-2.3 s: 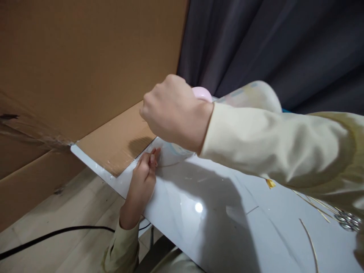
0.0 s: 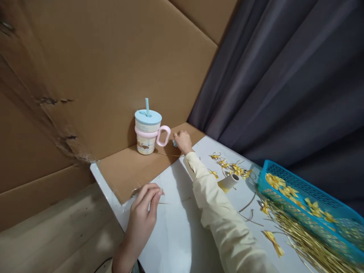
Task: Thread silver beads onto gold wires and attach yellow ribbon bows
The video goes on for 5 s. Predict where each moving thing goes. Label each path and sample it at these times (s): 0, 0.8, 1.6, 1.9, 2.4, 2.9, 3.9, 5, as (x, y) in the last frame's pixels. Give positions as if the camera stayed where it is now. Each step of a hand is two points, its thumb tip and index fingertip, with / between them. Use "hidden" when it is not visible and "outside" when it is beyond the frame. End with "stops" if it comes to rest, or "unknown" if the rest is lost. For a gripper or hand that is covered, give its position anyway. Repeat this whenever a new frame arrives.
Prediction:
small light blue straw cap: (175, 143) (154, 85) (150, 110) (148, 109) (148, 111) (148, 113) hidden (150, 111)
thin gold wire: (171, 203) (172, 203) (171, 204) (172, 204) (172, 203) (174, 203) (173, 203) (162, 203)
left hand: (158, 192)/(163, 198) (156, 190)/(161, 197) (156, 190)/(160, 197) (156, 189)/(160, 197) (156, 190)/(159, 197) (157, 190)/(160, 196) (161, 190)/(161, 199) (153, 182)/(152, 182)
right hand: (173, 133)/(175, 131) (155, 88)/(155, 85) (152, 111)/(148, 110) (153, 113)/(146, 113) (138, 107)/(145, 107) (142, 100)/(144, 103) (145, 110)/(138, 106) (170, 196)/(160, 181)

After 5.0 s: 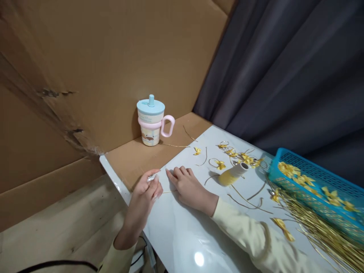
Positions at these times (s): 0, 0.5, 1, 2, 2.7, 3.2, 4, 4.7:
left hand: (159, 173)/(158, 173) outside/(272, 211) unknown
right hand: (177, 185)/(166, 172) outside unknown

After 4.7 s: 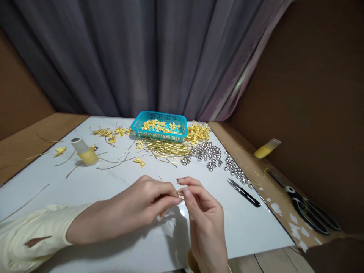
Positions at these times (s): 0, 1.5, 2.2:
thin gold wire: (179, 196) (176, 209) (167, 188)
left hand: (178, 196)/(164, 214) (173, 204)/(168, 220) (174, 198)/(167, 216)
right hand: (183, 191)/(180, 197) (182, 198)/(183, 209) (184, 202)/(171, 189)

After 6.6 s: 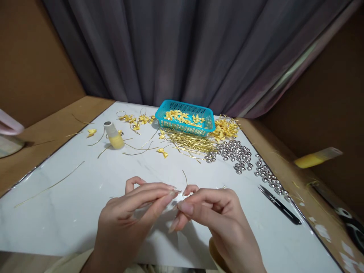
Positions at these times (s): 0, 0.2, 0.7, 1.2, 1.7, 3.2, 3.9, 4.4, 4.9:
left hand: (163, 194)/(170, 199) (163, 195)/(171, 201) (162, 197)/(171, 203) (163, 196)/(171, 202) (160, 199)/(171, 203) (155, 203)/(171, 200) stops

